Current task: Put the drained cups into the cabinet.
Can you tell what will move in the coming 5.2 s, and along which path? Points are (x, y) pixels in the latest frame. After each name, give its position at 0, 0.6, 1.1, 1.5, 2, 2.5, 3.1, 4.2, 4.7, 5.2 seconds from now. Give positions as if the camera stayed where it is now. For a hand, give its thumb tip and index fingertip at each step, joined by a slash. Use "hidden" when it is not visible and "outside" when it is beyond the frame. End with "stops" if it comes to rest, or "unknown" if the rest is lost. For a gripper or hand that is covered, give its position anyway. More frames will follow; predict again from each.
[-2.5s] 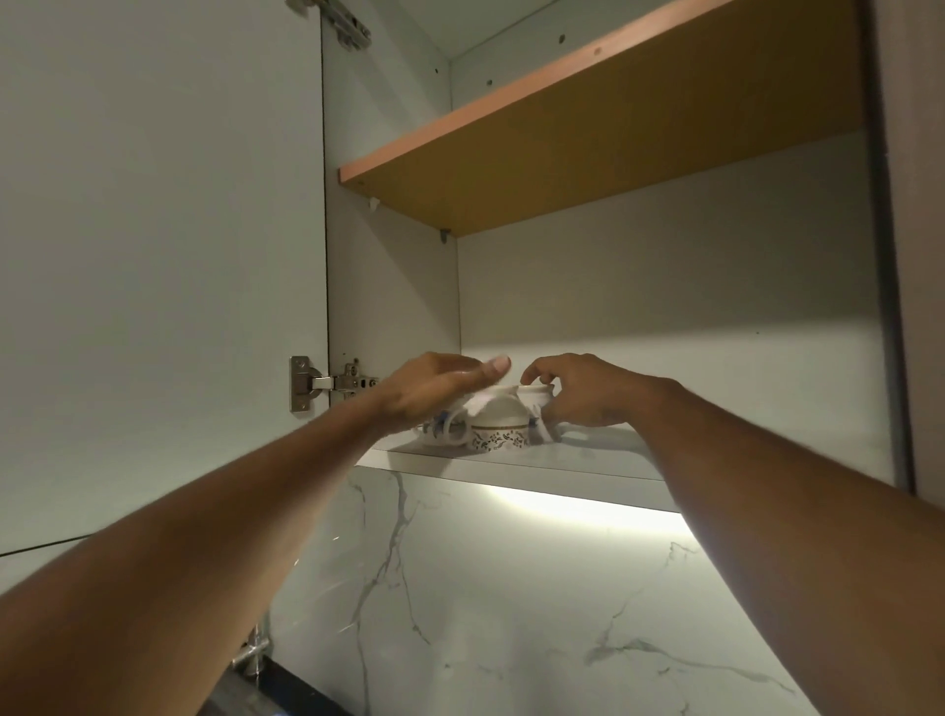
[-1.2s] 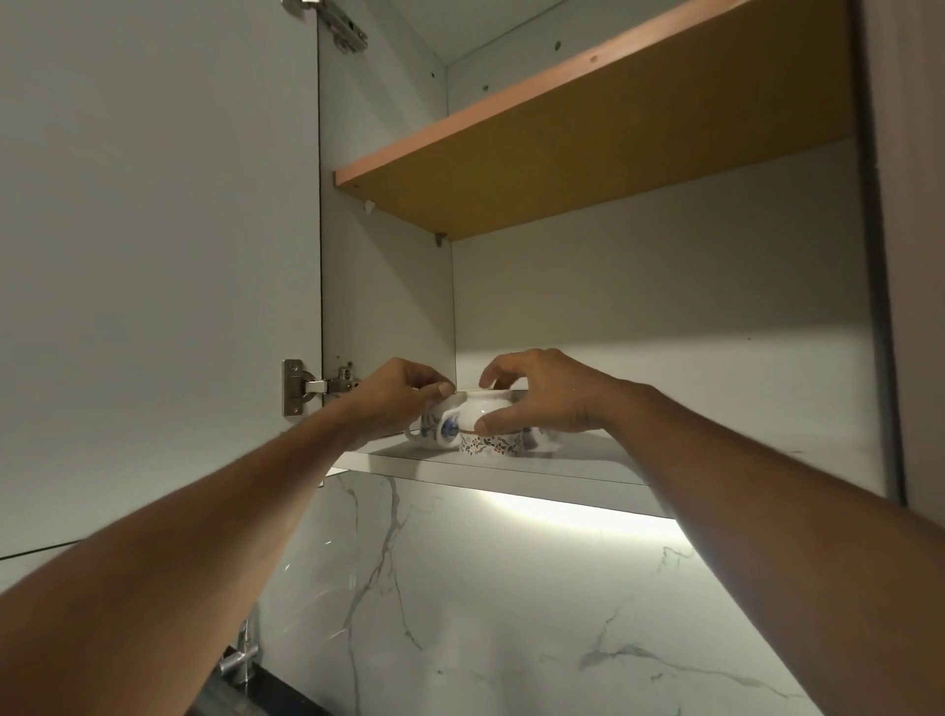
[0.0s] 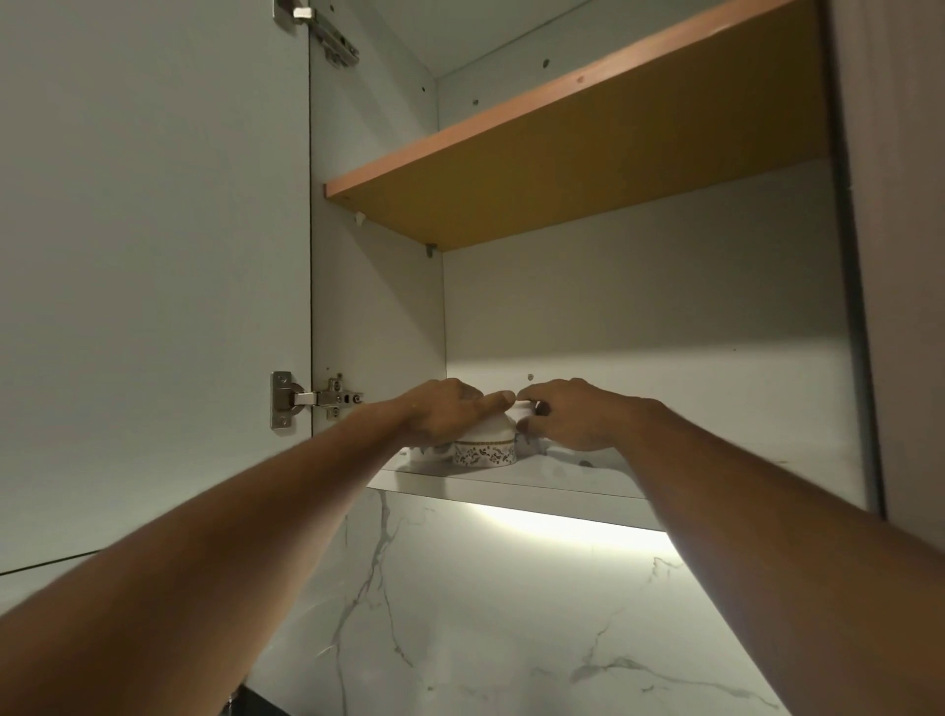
white cup with blue flowers: hidden hidden outside outside outside outside outside (326, 511) (538, 396) (566, 443)
white cup with blue flowers: hidden hidden outside outside outside outside outside (450, 480) (595, 388) (609, 431)
left hand: (510, 392)/(484, 424) (404, 377)/(401, 392) outside outside outside outside outside (406, 465)/(375, 470) (581, 377)/(533, 393) (628, 420)/(546, 430)
right hand: (523, 422)/(516, 413) (518, 335)/(502, 321) outside/(351, 707) outside outside outside outside (408, 452)/(433, 457) (570, 374)/(567, 372) (584, 423)/(568, 420)

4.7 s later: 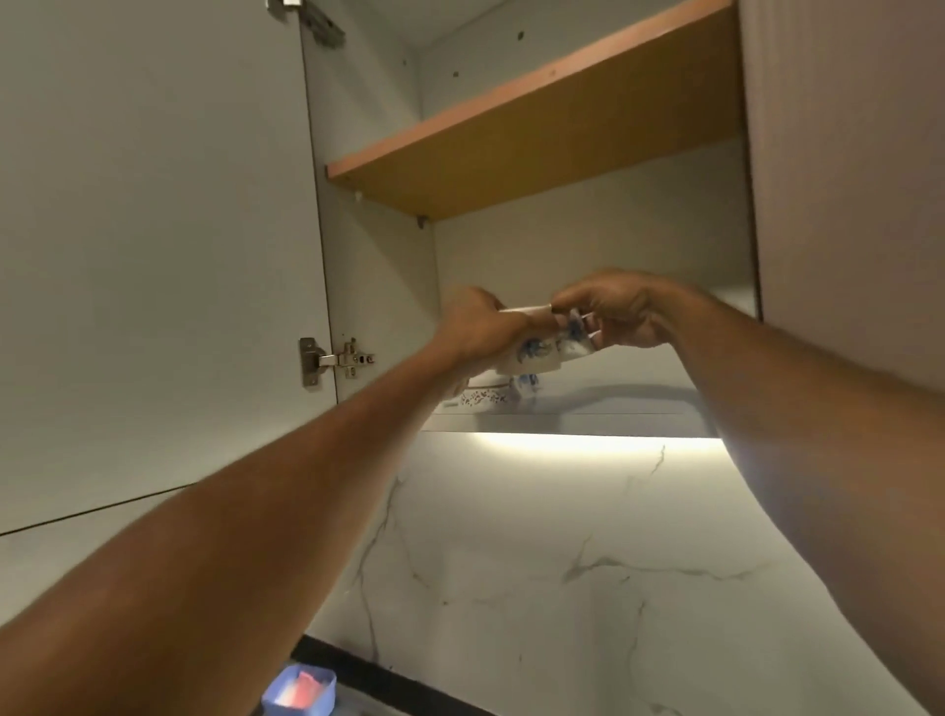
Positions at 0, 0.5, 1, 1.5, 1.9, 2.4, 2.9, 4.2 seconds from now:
white cup with blue flowers: (529, 341) (551, 378) (547, 384) (546, 378) (539, 378) (533, 377) stops
white cup with blue flowers: (573, 334) (585, 370) (591, 379) (580, 375) (572, 373) stops
left hand: (561, 325)/(524, 341) (598, 356)/(536, 373) (586, 356)/(527, 361) (562, 374)/(548, 356) (560, 369)/(527, 333) (551, 374)/(516, 348) (458, 312)/(451, 334) (421, 345)/(423, 356)
right hand: (553, 325)/(550, 324) (566, 365)/(553, 365) (571, 366)/(566, 365) (573, 375)/(557, 348) (576, 377)/(554, 342) (565, 373)/(549, 345) (514, 329)/(522, 324) (538, 315)/(550, 305)

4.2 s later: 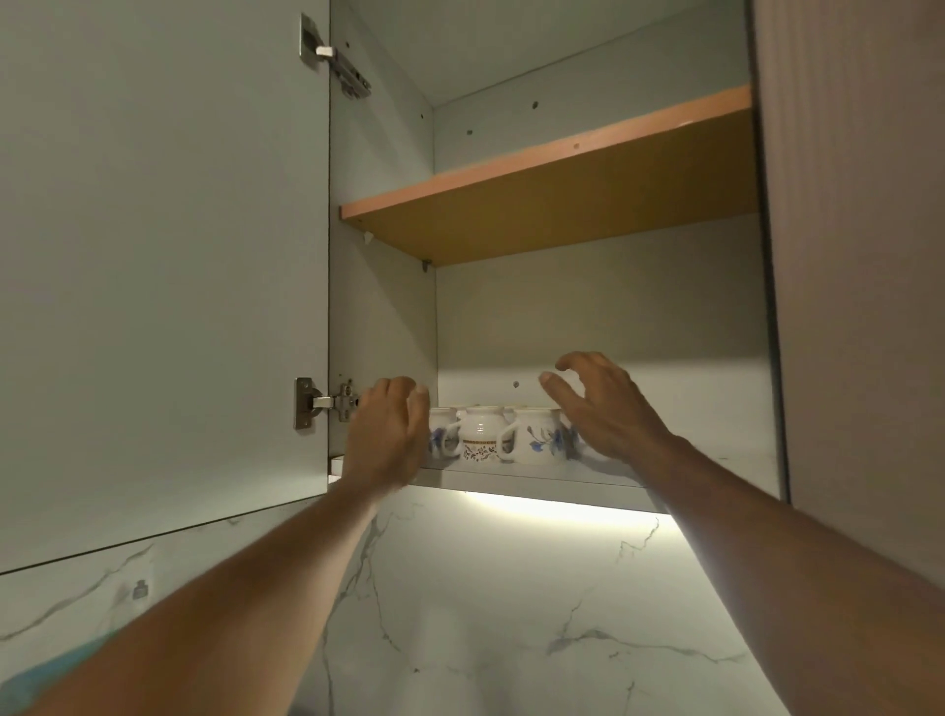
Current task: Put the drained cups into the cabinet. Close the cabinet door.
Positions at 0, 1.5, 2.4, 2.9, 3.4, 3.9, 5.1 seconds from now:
brown cabinet door with white inside: (162, 258) outside (158, 17) (485, 148) (522, 208) (534, 280) hidden
left hand: (423, 395)/(422, 405) outside unknown
right hand: (546, 374)/(556, 362) outside unknown

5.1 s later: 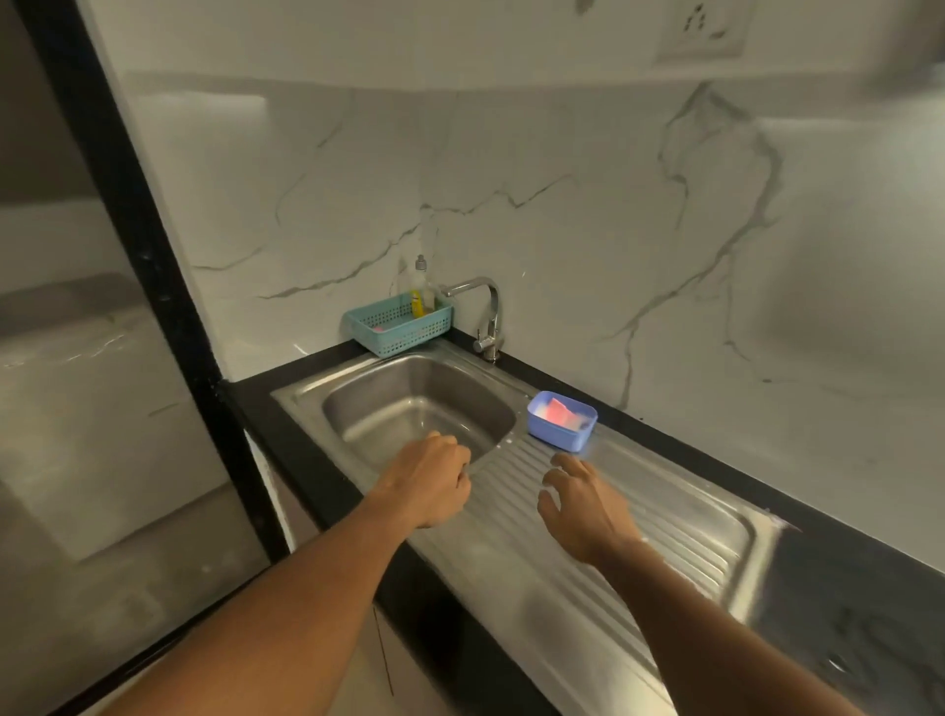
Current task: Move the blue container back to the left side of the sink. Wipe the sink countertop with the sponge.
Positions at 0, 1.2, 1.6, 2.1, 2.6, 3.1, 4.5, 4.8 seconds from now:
blue plastic container: (561, 421) (502, 381) (440, 344) (453, 330) (462, 328) stops
pink sponge cloth: hidden (381, 339) (381, 339) (381, 339) (381, 339) (381, 339) (434, 367) (516, 506)
left hand: (467, 470)/(460, 474) (475, 378)/(468, 387) (416, 342)/(408, 346) (434, 327)/(438, 332) (444, 335)/(446, 323) (407, 305)/(415, 307) (424, 369)/(425, 375) (486, 449)/(489, 458)
right hand: (539, 488)/(539, 478) (518, 393)/(505, 398) (453, 357)/(442, 362) (465, 342)/(454, 345) (464, 339)/(460, 346) (416, 302)/(414, 302) (414, 345)/(427, 362) (512, 487)/(504, 487)

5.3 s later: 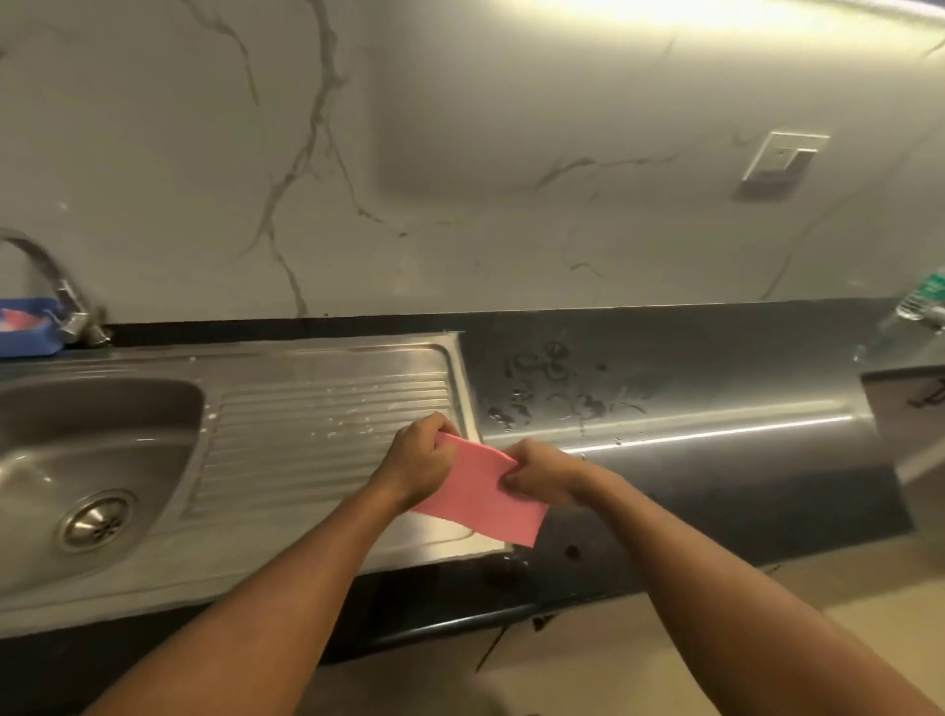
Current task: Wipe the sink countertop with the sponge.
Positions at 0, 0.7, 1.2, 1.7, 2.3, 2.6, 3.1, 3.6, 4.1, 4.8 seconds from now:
pink sponge cloth: (480, 490) (668, 491) (639, 539) (604, 451) (629, 410) (592, 391) (608, 376) (591, 393) (577, 344) (517, 344)
left hand: (452, 444)/(463, 443) (699, 514)/(662, 485) (631, 589)/(617, 571) (608, 518)/(578, 503) (598, 436)/(572, 432) (600, 428)/(575, 425) (593, 420)/(570, 416) (596, 430)/(572, 423) (587, 421)/(566, 410) (549, 429)/(531, 417)
right hand: (517, 481)/(500, 481) (690, 494)/(639, 460) (637, 584)/(595, 530) (605, 473)/(577, 445) (638, 429)/(610, 408) (623, 390)/(601, 371) (616, 348)/(613, 355) (610, 393)/(587, 375) (572, 353)/(575, 337) (526, 363)/(510, 350)

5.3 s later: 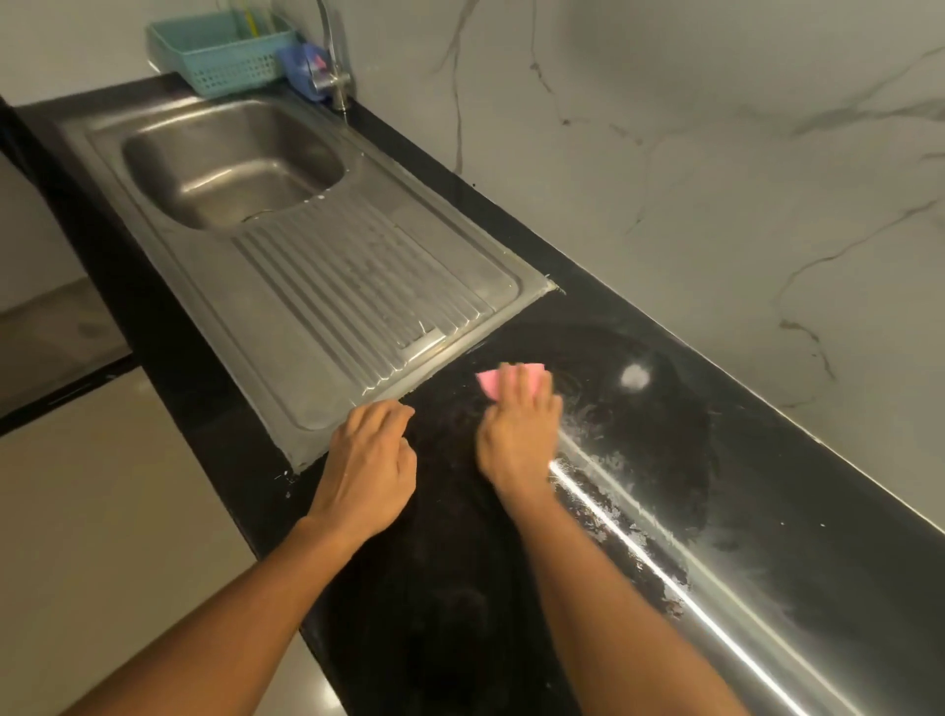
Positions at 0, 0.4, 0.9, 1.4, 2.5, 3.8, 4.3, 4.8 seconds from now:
pink sponge cloth: (511, 381) (654, 365) (706, 408) (603, 469) (571, 368) (717, 391) (751, 421) (607, 387)
left hand: (403, 441)/(411, 411) (414, 456)/(420, 423) (480, 455)/(476, 426) (547, 471)/(545, 442) (511, 449)/(507, 415) (523, 300)/(542, 301) (541, 312)/(555, 315) (545, 352)/(554, 357)
right hand: (499, 413)/(499, 379) (661, 390)/(649, 369) (709, 443)/(687, 413) (632, 507)/(613, 479) (606, 387)/(585, 364) (692, 390)/(708, 385) (727, 450)/(741, 423) (610, 401)/(604, 402)

